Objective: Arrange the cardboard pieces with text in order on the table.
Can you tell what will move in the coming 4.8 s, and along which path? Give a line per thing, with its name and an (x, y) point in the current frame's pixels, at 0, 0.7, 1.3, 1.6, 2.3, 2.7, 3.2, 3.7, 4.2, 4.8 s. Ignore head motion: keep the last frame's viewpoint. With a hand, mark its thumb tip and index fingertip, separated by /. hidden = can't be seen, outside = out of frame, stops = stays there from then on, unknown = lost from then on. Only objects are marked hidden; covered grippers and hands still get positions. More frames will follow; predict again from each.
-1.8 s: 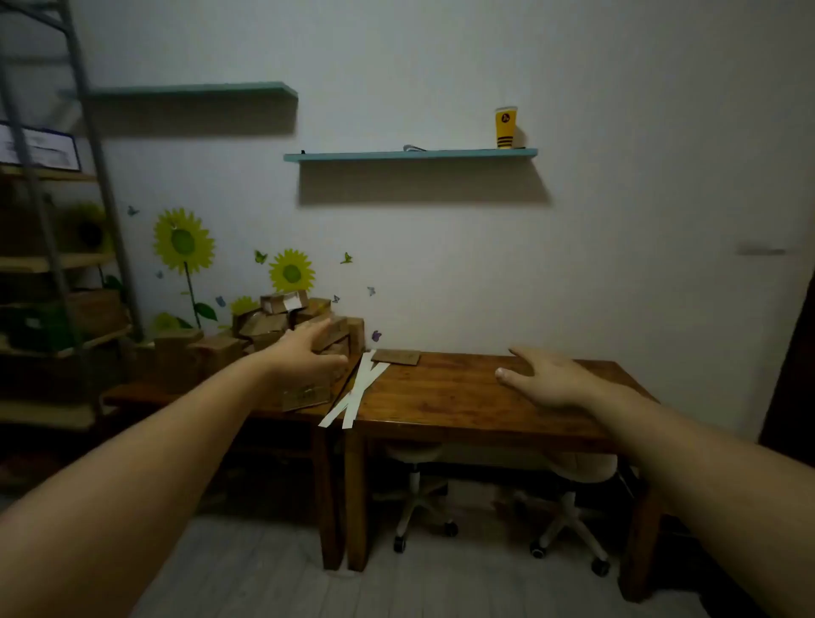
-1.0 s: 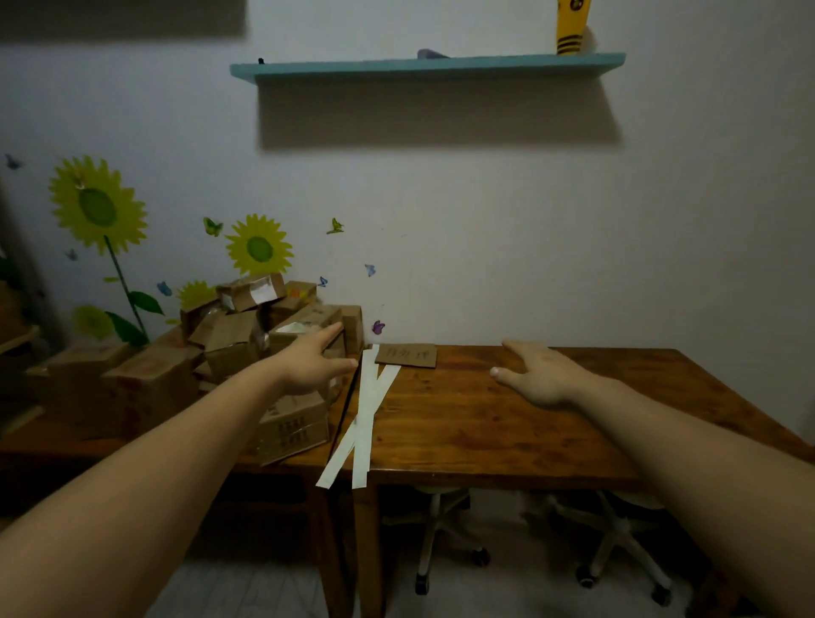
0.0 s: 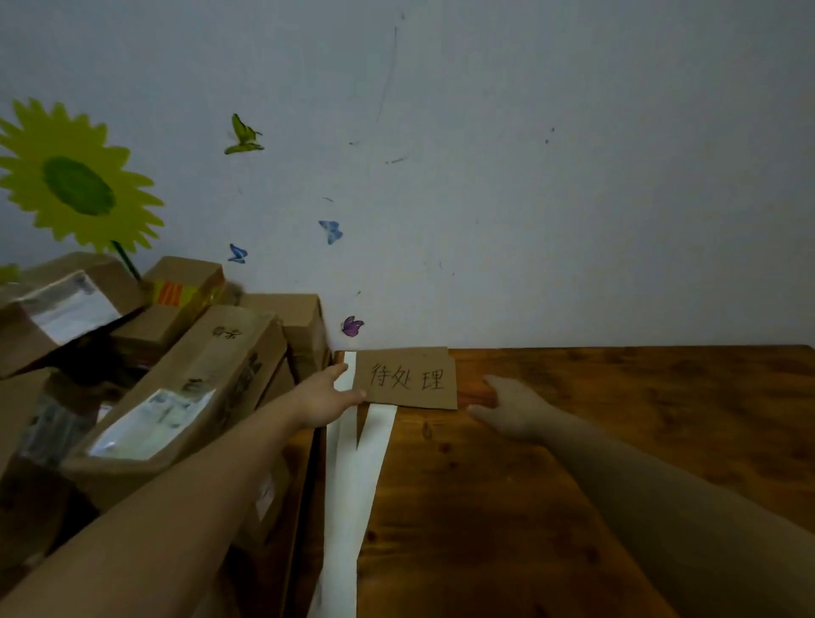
cardboard sign reading 待处理: (406, 378) (410, 380) (414, 380) (420, 383) (420, 363) (405, 348) (451, 369) (446, 398) (431, 375) (406, 374)
cardboard sign reading 处理中: hidden hidden hidden hidden hidden hidden (359, 333) (355, 334) (356, 334) (425, 342)
left hand: (367, 390)/(348, 360) (390, 369)/(375, 362) (379, 373)/(372, 356) (383, 390)/(372, 370) (361, 357)/(354, 359) (354, 345)/(358, 339) (315, 336)/(315, 325) (313, 334)/(305, 322) (315, 336)/(310, 324) (359, 346)/(363, 341)
right hand: (464, 407)/(484, 372) (433, 373)/(455, 368) (451, 370)/(457, 353) (458, 377)/(460, 365) (456, 363)/(455, 353) (457, 344)/(458, 338) (498, 363)/(493, 362) (477, 388)/(480, 364) (434, 391)/(437, 372) (471, 349)/(476, 346)

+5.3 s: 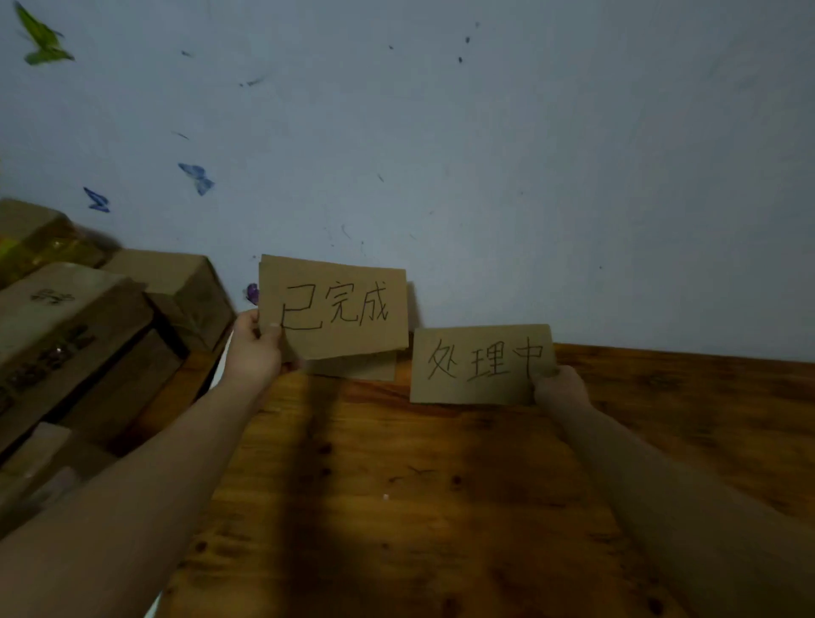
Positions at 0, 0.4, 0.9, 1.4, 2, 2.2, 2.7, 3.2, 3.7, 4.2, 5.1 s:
cardboard sign reading 处理中: (483, 364) (492, 395) (501, 362) stops
cardboard sign reading 已完成: (335, 310) (422, 310) (448, 305) (610, 362) (796, 419) (808, 425) outside outside outside outside (719, 372)
cardboard sign reading 异常: hidden hidden hidden (477, 295) (720, 341) (759, 339) (789, 333) (789, 351) outside outside outside
left hand: (273, 321)/(273, 307) (320, 328)/(316, 319) (341, 328)/(334, 317) (403, 340)/(411, 333) (516, 343)/(518, 335) (538, 345)/(538, 338) (556, 344)/(556, 336) (626, 353)/(623, 345) (796, 404)/(772, 351) outside/(791, 406) (713, 411)/(681, 380)
right hand: (535, 376)/(542, 373) (511, 430)/(511, 399) (511, 384)/(519, 359) (544, 370)/(549, 360) (761, 434)/(775, 424) (758, 435)/(775, 414) (703, 423)/(695, 395) (727, 382)/(726, 348) outside outside outside/(804, 394)

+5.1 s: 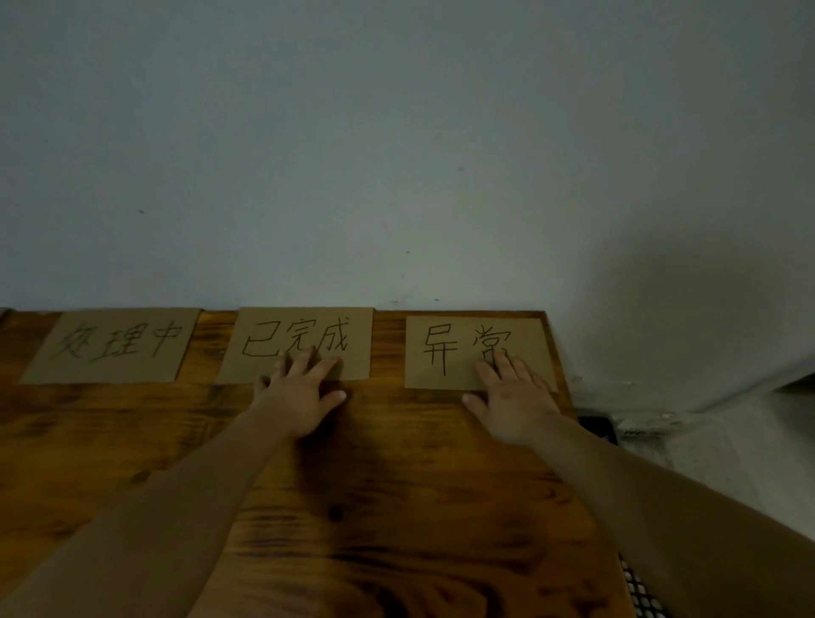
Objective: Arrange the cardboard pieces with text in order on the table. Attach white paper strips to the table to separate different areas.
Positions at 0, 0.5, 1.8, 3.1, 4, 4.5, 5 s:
cardboard sign reading 已完成: (301, 344) (288, 346) (333, 329) stops
cardboard sign reading 异常: (478, 352) (483, 341) stops
left hand: (345, 387)/(334, 348) (310, 375)/(293, 335) outside outside outside outside outside
right hand: (464, 389)/(477, 354) (447, 367)/(474, 335) outside/(61, 319) outside outside outside outside

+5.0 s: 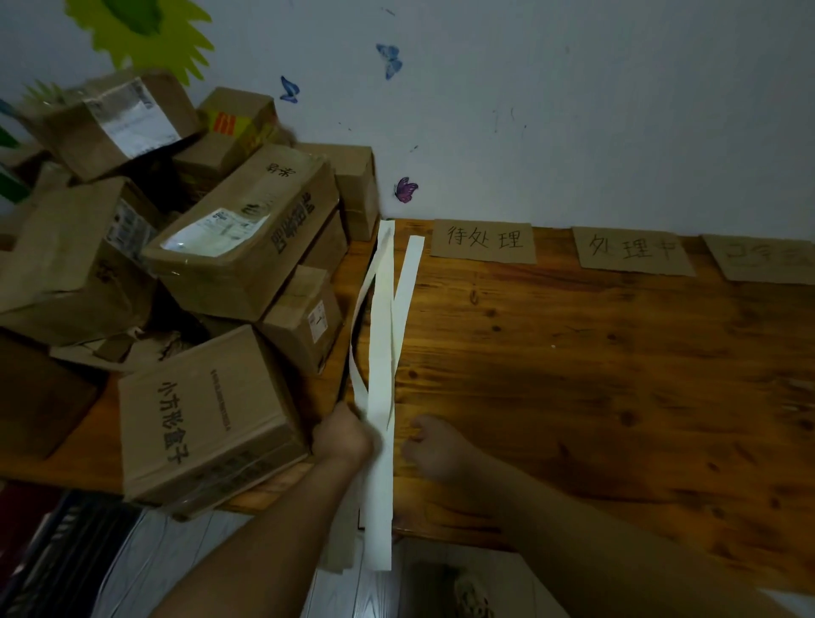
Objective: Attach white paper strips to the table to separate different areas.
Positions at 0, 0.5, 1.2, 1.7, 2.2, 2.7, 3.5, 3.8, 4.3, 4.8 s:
white paper strip: (358, 389) (358, 394) (520, 396) (667, 370) (603, 326) (591, 354) (595, 387) stops
white paper strip: (381, 389) (381, 389) (381, 389) (381, 389) (381, 389) (381, 389) (422, 366) (393, 392) (430, 375) (814, 380)
left hand: (363, 426)/(355, 413) (370, 409)/(356, 395) (517, 333)/(507, 321) (649, 252)/(639, 247) (587, 244)/(578, 230) (573, 299)/(570, 276) (405, 403)/(370, 383) (377, 395)/(369, 386) (416, 347)/(417, 346) (681, 259)/(656, 240)
right hand: (409, 445)/(411, 436) (373, 447)/(382, 428) (523, 426)/(528, 434) (658, 408)/(660, 408) (624, 416)/(622, 414) (613, 447)/(595, 407) (444, 458)/(443, 425) (420, 461)/(431, 428) (415, 394)/(416, 400) (753, 414)/(735, 396)

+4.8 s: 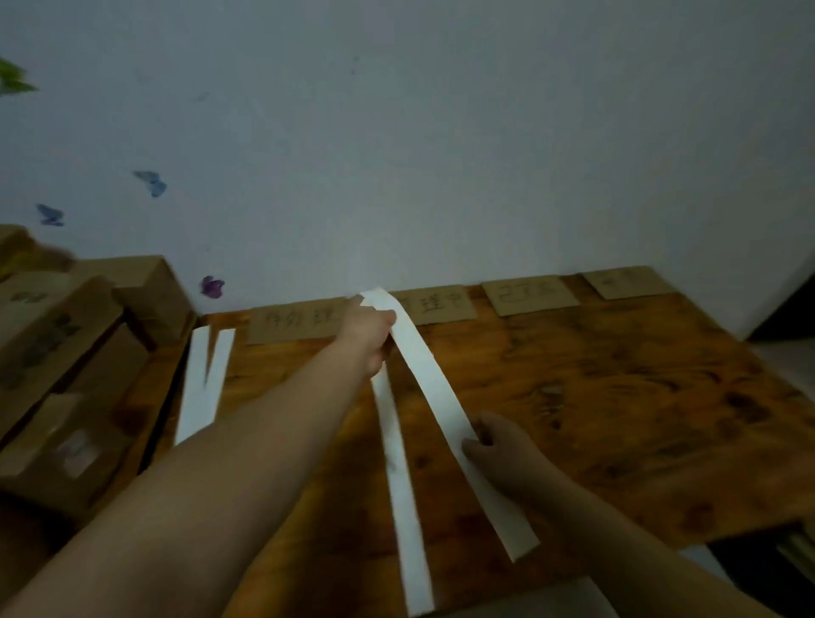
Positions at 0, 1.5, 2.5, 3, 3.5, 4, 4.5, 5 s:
white paper strip: (444, 408) (539, 407) stops
white paper strip: (194, 389) (194, 389) (193, 504) (186, 505) (217, 488) (470, 424) (656, 372) (673, 356)
left hand: (395, 321)/(384, 307) (480, 359)/(456, 333) (168, 526)/(160, 519) (182, 529)/(171, 520) (188, 452)/(192, 437) (440, 334)/(436, 319) (633, 297)/(623, 280) (649, 313)/(636, 301)
right hand: (460, 437)/(456, 424) (530, 424)/(518, 404) outside/(178, 603) outside/(198, 587) (203, 537)/(208, 544) (490, 473)/(493, 486) (689, 407)/(686, 410) (712, 392)/(705, 391)

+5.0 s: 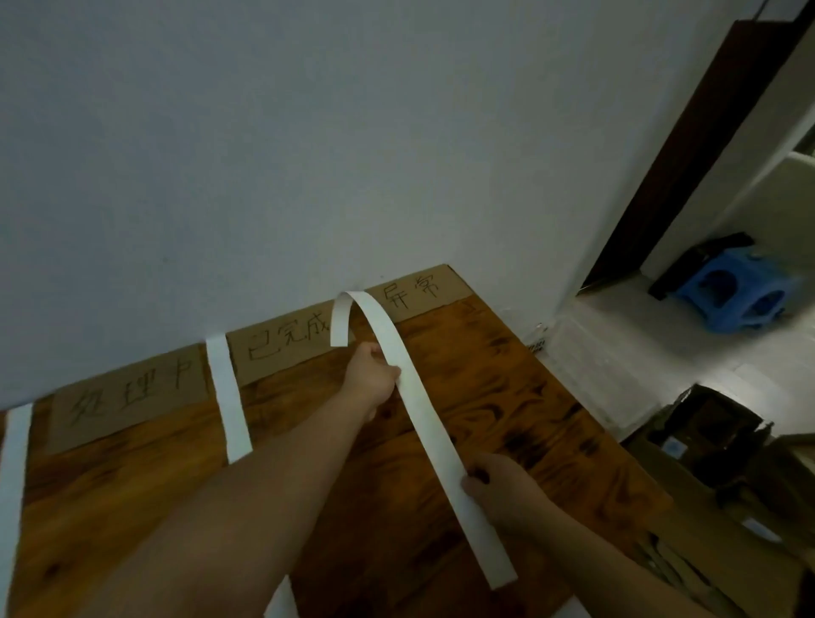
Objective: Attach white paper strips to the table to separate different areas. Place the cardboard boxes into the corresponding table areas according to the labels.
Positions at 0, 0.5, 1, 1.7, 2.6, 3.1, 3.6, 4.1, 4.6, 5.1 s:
white paper strip: (427, 420) (486, 397) (488, 439) (467, 469) (441, 430) (441, 430) hidden hidden hidden hidden
left hand: (395, 366)/(386, 348) (436, 331)/(423, 309) (407, 354)/(396, 324) (433, 426)/(418, 389) outside/(123, 573) unknown
right hand: (459, 474)/(455, 471) (514, 443)/(510, 444) (531, 491)/(539, 504) (518, 562)/(484, 516) (392, 551)/(364, 494) outside unknown

